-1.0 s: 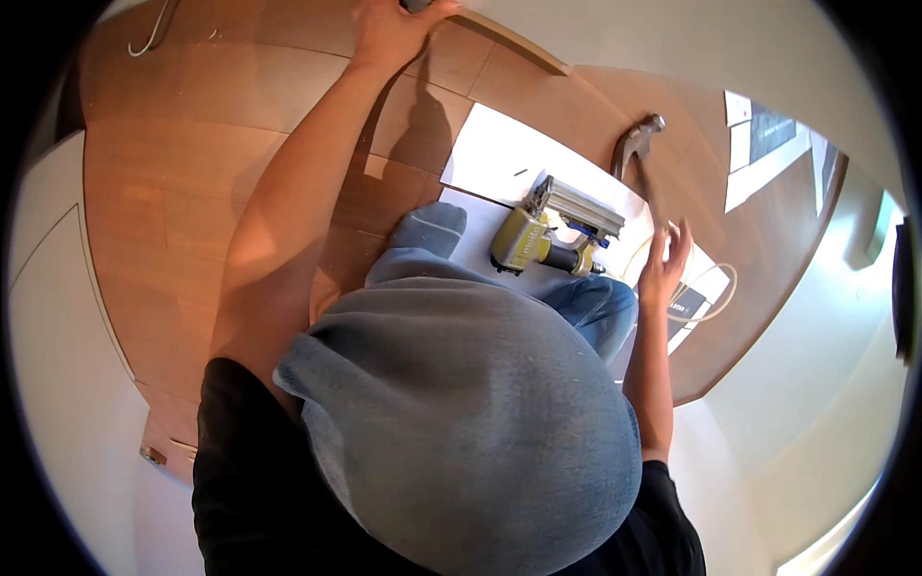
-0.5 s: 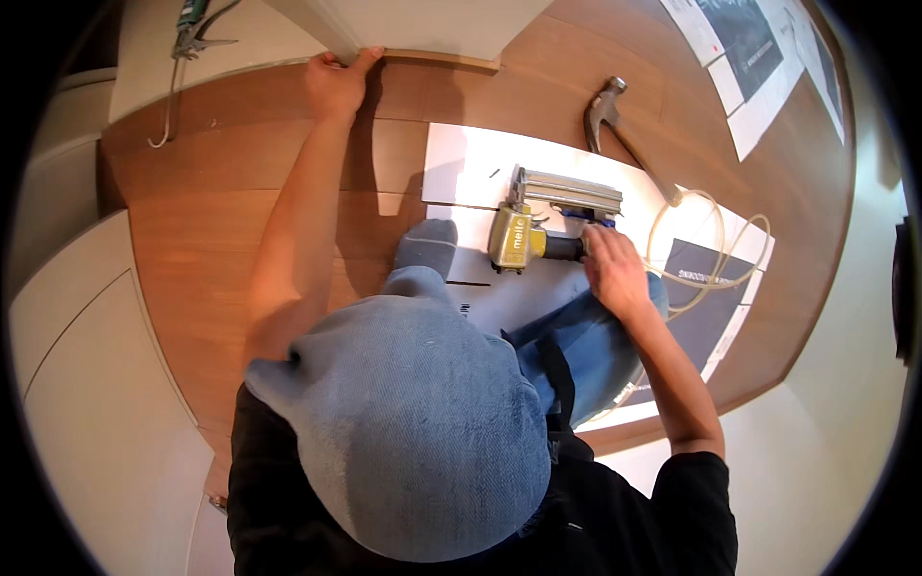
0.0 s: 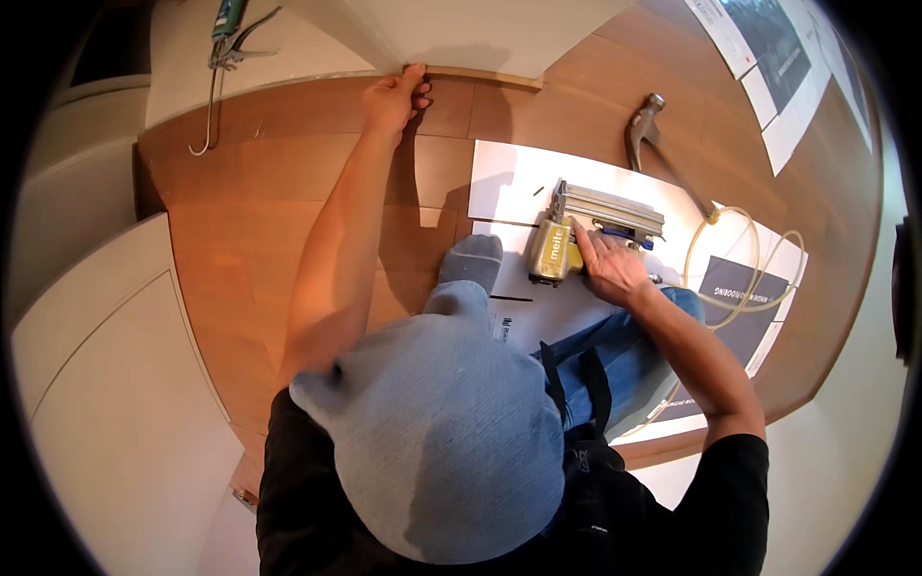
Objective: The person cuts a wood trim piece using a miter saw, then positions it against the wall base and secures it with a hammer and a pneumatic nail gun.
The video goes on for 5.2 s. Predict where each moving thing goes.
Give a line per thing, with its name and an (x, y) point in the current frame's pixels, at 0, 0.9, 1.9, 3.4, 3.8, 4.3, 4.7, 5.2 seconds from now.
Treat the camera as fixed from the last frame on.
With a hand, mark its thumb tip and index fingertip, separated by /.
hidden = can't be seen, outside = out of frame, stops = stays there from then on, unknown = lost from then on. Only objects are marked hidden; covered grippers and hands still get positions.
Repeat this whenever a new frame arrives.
yellow pneumatic nail gun: (583, 239) (458, 147) (490, 209) (519, 199) (530, 198) (597, 159) (635, 157) (570, 140)
left hand: (426, 64)/(420, 83) (418, 68)/(424, 91) (416, 69)/(429, 85) (485, 98)/(478, 105) (530, 115)/(541, 105) (514, 69)/(542, 62) (503, 73)/(527, 66) (527, 74)/(540, 68)
right hand: (593, 262)/(580, 222) (464, 179)/(452, 133) (501, 228)/(478, 185) (547, 219)/(542, 172) (565, 227)/(562, 184) (648, 169)/(626, 152) (681, 151)/(657, 133) (628, 143)/(604, 145)

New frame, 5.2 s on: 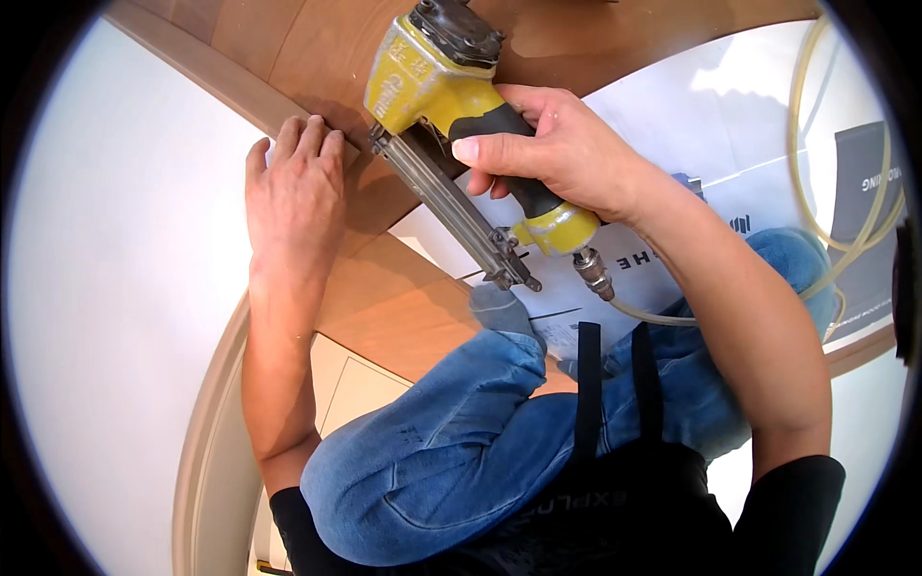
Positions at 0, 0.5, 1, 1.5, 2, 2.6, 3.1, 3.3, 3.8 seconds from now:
yellow pneumatic nail gun: (461, 132) (443, 126) (441, 132) (442, 132) (440, 131) (433, 126) (432, 130) (438, 130) (469, 163)
left hand: (329, 165)/(331, 135) (327, 172)/(327, 124) (324, 172)/(327, 122) (328, 173)/(328, 124) (324, 175)/(328, 123) (322, 174)/(329, 120) (321, 167)/(329, 131) (321, 166)/(329, 126) (326, 147)/(329, 126)
right hand: (456, 151)/(462, 148) (441, 141)/(442, 143) (436, 156)/(441, 148) (434, 154)/(442, 146) (436, 157)/(441, 140) (433, 150)/(436, 133) (435, 156)/(438, 140) (444, 158)/(449, 140) (482, 198)/(471, 174)

